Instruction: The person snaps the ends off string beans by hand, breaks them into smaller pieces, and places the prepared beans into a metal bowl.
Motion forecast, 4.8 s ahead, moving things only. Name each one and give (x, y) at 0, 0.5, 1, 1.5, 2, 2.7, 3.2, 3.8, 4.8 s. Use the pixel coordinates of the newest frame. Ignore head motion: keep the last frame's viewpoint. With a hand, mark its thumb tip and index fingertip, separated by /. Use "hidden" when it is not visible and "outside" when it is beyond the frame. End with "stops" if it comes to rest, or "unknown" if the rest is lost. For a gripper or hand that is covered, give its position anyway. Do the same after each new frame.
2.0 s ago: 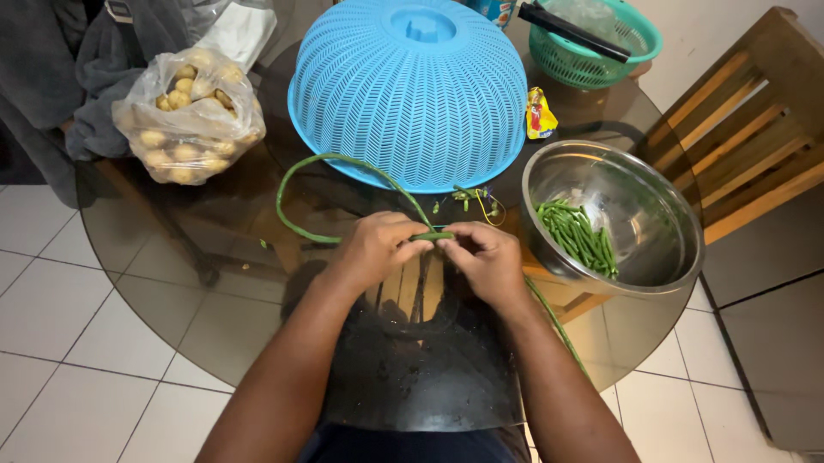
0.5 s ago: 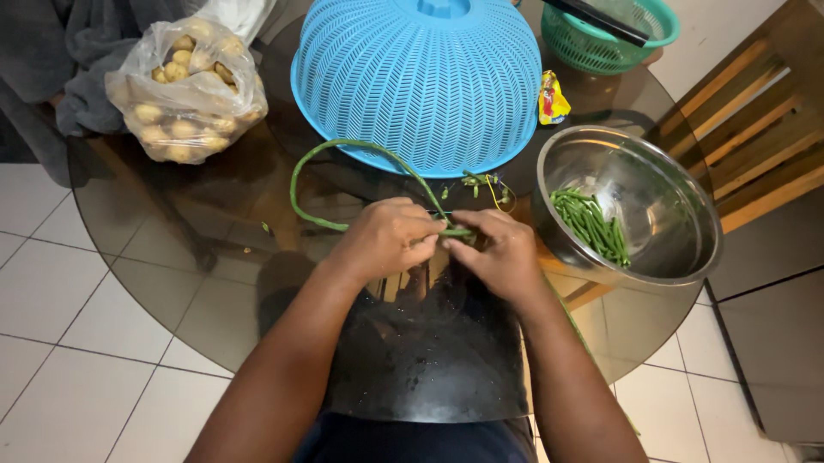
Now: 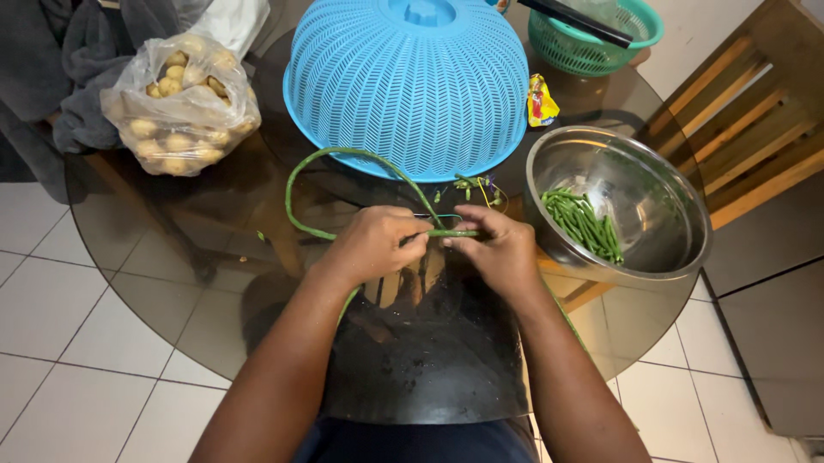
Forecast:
bunch of long green string beans: (435, 233) (427, 233) (431, 230) (316, 240) (422, 226) (426, 226) (423, 233) (329, 229) (417, 223)
left hand: (422, 240)/(431, 226) (426, 242)/(428, 231) (434, 237)/(425, 238) (422, 240)/(445, 215) (419, 239)/(424, 223) (413, 234)/(421, 224) (425, 240)/(419, 234) (427, 243)/(420, 243) (419, 235)/(429, 216)
right hand: (452, 237)/(457, 206) (436, 242)/(440, 229) (436, 240)/(445, 235) (559, 185)/(568, 153) (458, 216)/(454, 209) (452, 228)/(453, 211) (436, 242)/(433, 223) (433, 247)/(437, 239) (445, 222)/(442, 215)

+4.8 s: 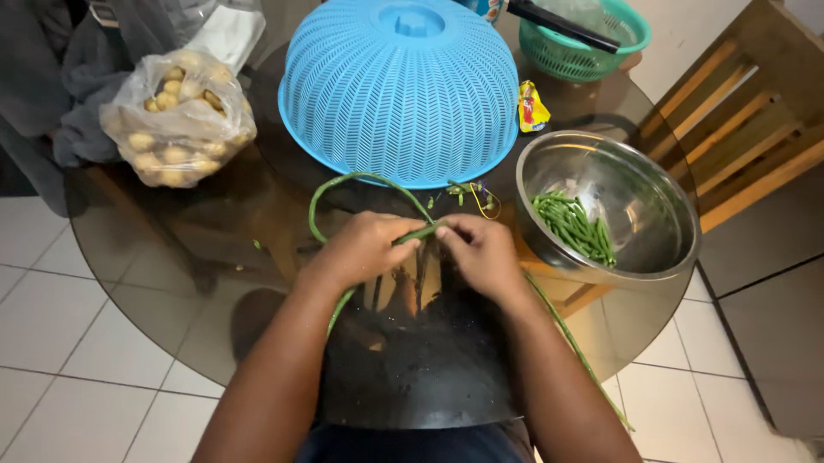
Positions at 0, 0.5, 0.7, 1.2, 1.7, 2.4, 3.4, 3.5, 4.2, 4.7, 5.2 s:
bunch of long green string beans: (415, 234) (424, 236) (423, 236) (426, 239) (417, 245) (335, 203) (415, 236) (416, 235) (409, 242) (347, 201) (363, 195)
left hand: (416, 246)/(426, 227) (408, 244)/(419, 230) (408, 244)/(421, 227) (416, 248)/(424, 233) (419, 255)/(418, 241) (428, 245)/(433, 227) (401, 245)/(413, 229) (400, 242)/(413, 227) (413, 250)/(415, 240) (419, 245)/(418, 236) (425, 233)/(426, 218)
right hand: (441, 233)/(439, 226) (442, 243)/(443, 218) (445, 241)/(446, 227) (432, 250)/(435, 229) (427, 254)/(425, 236) (514, 196)/(515, 192) (453, 228)/(446, 227) (456, 230)/(448, 224) (423, 250)/(422, 231) (423, 244)/(426, 236) (544, 183)/(553, 168)

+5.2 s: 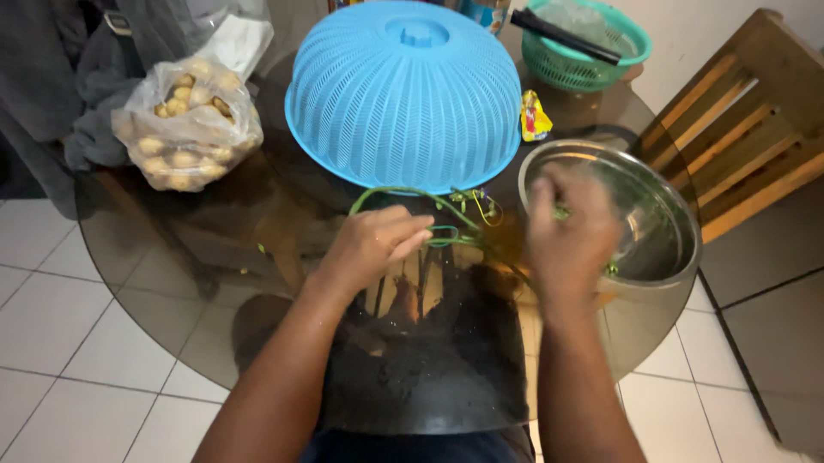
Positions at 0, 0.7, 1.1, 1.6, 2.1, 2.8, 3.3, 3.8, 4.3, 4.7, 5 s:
bunch of long green string beans: (363, 198) (421, 231) (418, 230) (420, 230) (423, 234) (356, 198) (363, 192) (408, 237) (425, 235) stops
left hand: (425, 235)/(426, 220) (416, 245)/(422, 224) (404, 239)/(409, 225) (403, 237)/(408, 228) (406, 240)/(412, 232) (416, 252)/(409, 249) (425, 249)/(427, 238) (429, 243)/(428, 219) (417, 244)/(413, 233) (410, 250)/(412, 239) (406, 247)/(412, 236)
right hand: (542, 185)/(551, 170) (452, 221)/(448, 221) (459, 226)/(453, 218) (452, 236)/(448, 221) (445, 243)/(448, 220) (423, 253)/(425, 244) (438, 238)/(438, 234) (532, 190)/(544, 171) (453, 228)/(445, 234) (462, 225)/(455, 227) (453, 244)/(451, 220)

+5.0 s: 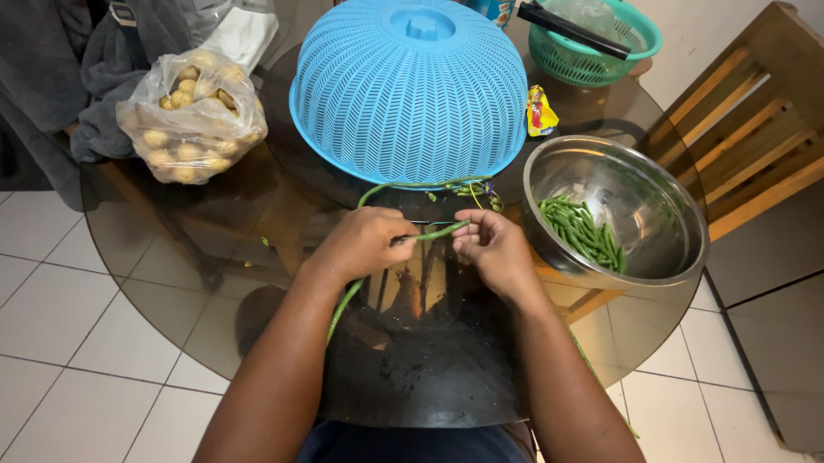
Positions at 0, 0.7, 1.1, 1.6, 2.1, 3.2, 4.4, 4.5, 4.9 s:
bunch of long green string beans: (427, 235) (419, 243) (372, 194) (398, 198) (417, 245) (424, 238) (385, 195) (420, 235) (419, 233)
left hand: (410, 244)/(417, 232) (418, 252)/(418, 240) (428, 249)/(420, 240) (436, 235)/(439, 219) (430, 265)/(427, 230) (419, 247)/(418, 236) (430, 239)/(430, 218) (432, 243)/(431, 215) (420, 248)/(421, 222)
right hand: (457, 241)/(456, 217) (429, 249)/(429, 231) (431, 248)/(431, 241) (577, 182)/(589, 159) (449, 234)/(447, 233) (438, 243)/(438, 223) (583, 185)/(604, 158) (527, 188)/(539, 168) (449, 225)/(443, 229)

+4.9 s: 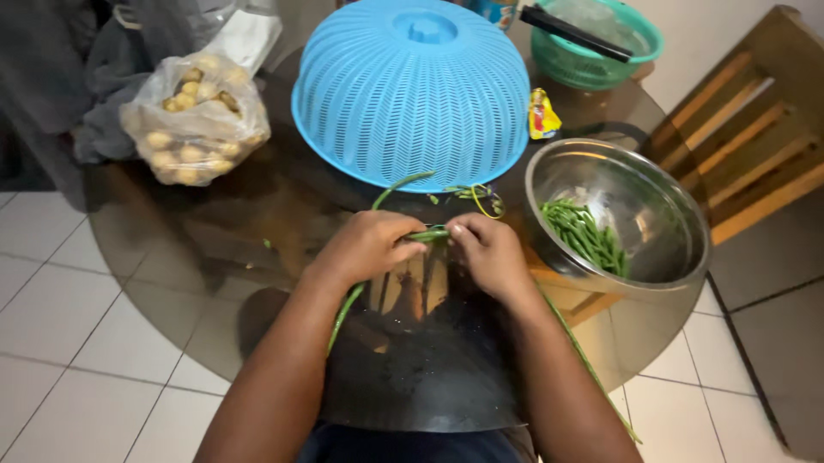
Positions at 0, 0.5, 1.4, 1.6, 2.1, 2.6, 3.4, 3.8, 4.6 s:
bunch of long green string beans: (422, 235) (433, 233) (433, 239) (427, 240) (372, 198) (336, 246) (423, 227) (428, 237) (436, 237)
left hand: (423, 250)/(424, 224) (419, 241)/(423, 227) (426, 249)/(428, 236) (427, 248)/(430, 237) (431, 247)/(427, 241) (427, 239)/(446, 218) (419, 233)/(419, 221) (425, 241)/(426, 229) (436, 246)/(437, 238)
right hand: (452, 228)/(446, 231) (476, 224)/(471, 223) (441, 252)/(443, 223) (436, 248)/(436, 233) (438, 248)/(440, 244) (564, 189)/(588, 163) (461, 237)/(466, 208) (440, 247)/(440, 227) (447, 242)/(442, 234)

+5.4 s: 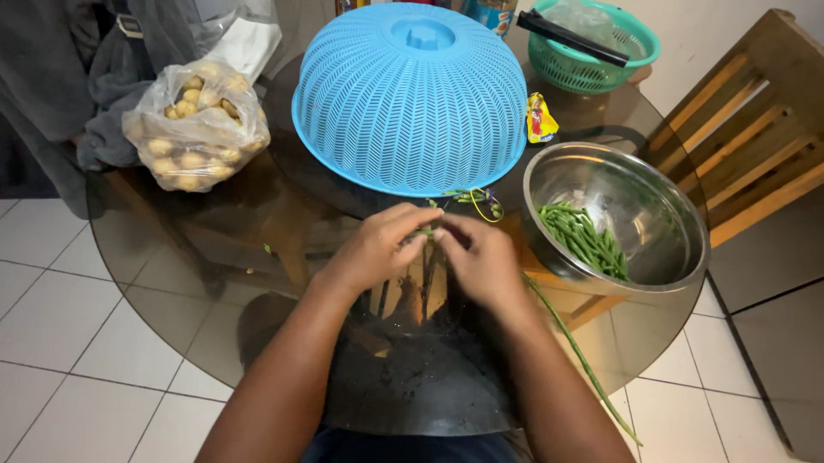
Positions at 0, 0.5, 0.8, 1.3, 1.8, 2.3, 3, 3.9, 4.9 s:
long green string bean: (546, 302) (546, 302) (546, 302) (546, 302) (546, 302) (546, 302) (573, 301) (559, 310) (364, 220)
left hand: (425, 237)/(439, 209) (414, 229)/(416, 217) (425, 235)/(426, 222) (430, 247)/(423, 242) (432, 230)/(437, 214) (460, 187)/(485, 160) (433, 197)/(440, 194) (505, 201)/(504, 191) (389, 237)/(371, 192)
right hand: (445, 234)/(449, 215) (457, 234)/(460, 208) (441, 238)/(443, 215) (440, 237)/(438, 233) (504, 213)/(501, 203) (515, 216)/(513, 204) (472, 251)/(473, 249) (476, 263)/(481, 244) (415, 171)/(419, 99)

